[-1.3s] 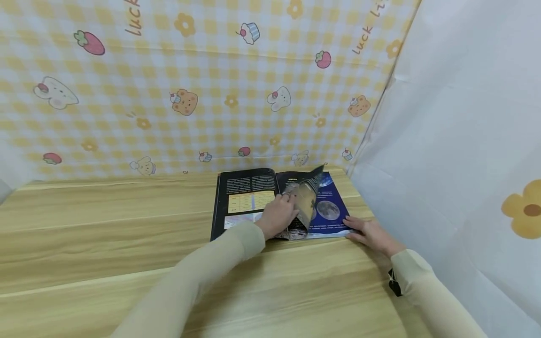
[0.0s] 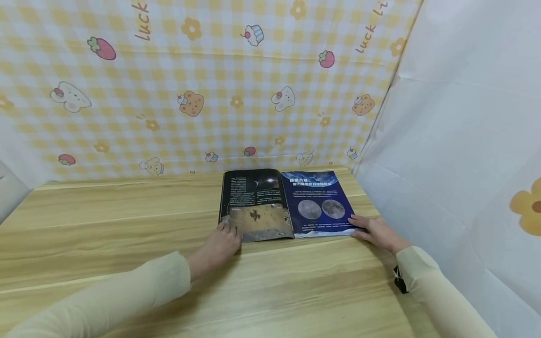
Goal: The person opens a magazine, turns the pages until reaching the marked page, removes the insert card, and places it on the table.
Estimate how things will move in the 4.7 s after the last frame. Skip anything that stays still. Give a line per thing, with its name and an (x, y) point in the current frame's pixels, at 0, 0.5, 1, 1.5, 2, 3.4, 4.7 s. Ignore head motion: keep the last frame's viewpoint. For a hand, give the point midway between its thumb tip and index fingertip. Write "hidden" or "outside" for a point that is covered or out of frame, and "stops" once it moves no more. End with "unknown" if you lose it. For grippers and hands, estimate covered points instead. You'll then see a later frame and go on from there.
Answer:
left hand: (229, 240) (225, 241) (229, 239) (260, 235) (314, 233) (342, 216) (304, 226)
right hand: (349, 228) (349, 228) (350, 227) (351, 227) (353, 228) (359, 224) (347, 227)

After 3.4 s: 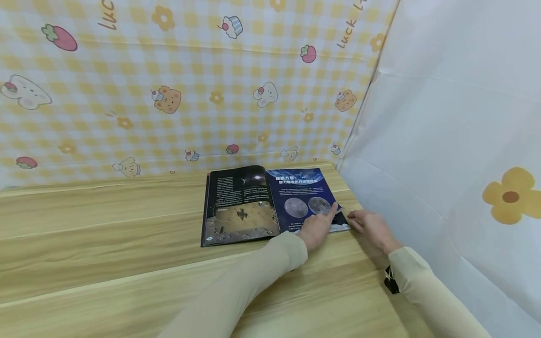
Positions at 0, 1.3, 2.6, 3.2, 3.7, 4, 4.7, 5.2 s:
left hand: (329, 214) (291, 225) (237, 246) (236, 244) (289, 235) (306, 236) (316, 225) (320, 216)
right hand: (346, 220) (334, 224) (335, 225) (339, 226) (339, 227) (340, 226) (342, 220) (342, 218)

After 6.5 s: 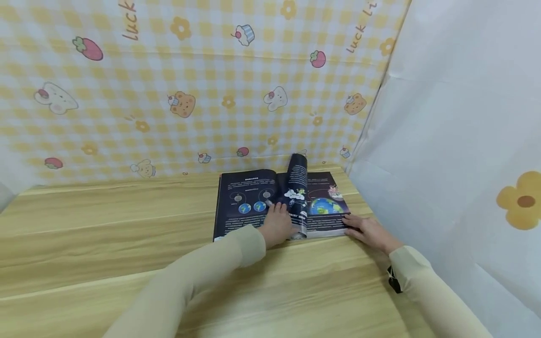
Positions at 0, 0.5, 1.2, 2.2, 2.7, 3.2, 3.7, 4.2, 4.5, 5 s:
left hand: (290, 224) (259, 233) (259, 242) (263, 243) (268, 236) (300, 234) (334, 230) (334, 215) (327, 202) (308, 207)
right hand: (342, 227) (343, 227) (343, 229) (351, 231) (352, 225) (353, 221) (354, 219) (355, 212) (351, 214) (340, 228)

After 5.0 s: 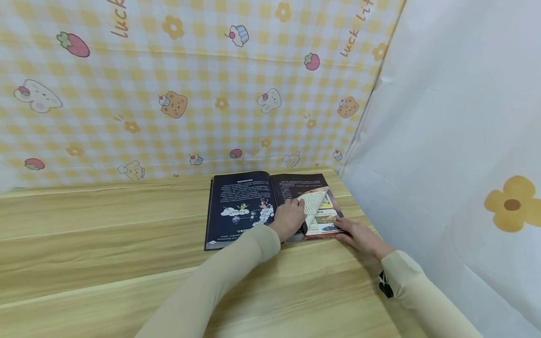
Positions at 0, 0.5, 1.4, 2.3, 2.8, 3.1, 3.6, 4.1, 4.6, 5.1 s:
left hand: (302, 209) (299, 223) (251, 235) (245, 248) (245, 249) (243, 250) (255, 240) (327, 239) (334, 234) (335, 221)
right hand: (334, 230) (332, 231) (334, 231) (337, 231) (342, 233) (346, 232) (347, 228) stops

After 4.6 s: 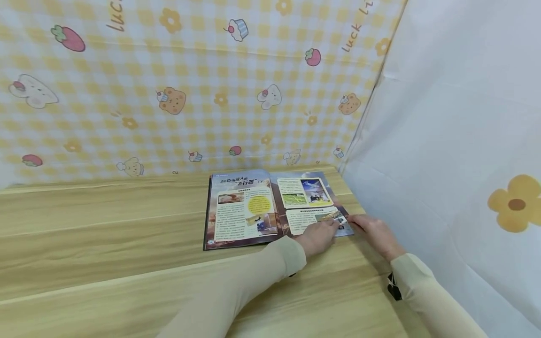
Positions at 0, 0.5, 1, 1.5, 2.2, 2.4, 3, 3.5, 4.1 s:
left hand: (335, 233) (336, 220) (327, 206) (295, 197) (244, 222) (232, 227) (228, 241) (234, 238) (243, 242)
right hand: (349, 224) (349, 222) (348, 213) (335, 228) (335, 229) (335, 229) (335, 230) stops

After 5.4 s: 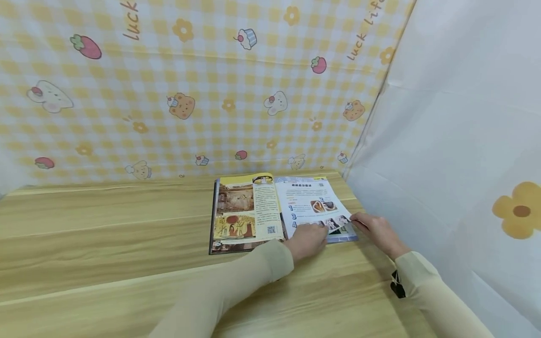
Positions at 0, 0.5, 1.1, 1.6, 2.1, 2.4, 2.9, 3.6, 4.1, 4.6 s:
left hand: (324, 238) (335, 227) (328, 215) (318, 215) (305, 230) (292, 228) (272, 235) (249, 246) (255, 248) (256, 247)
right hand: (351, 223) (351, 221) (352, 216) (338, 235) (338, 235) (338, 235) (338, 235) (339, 235) (341, 237) (344, 235)

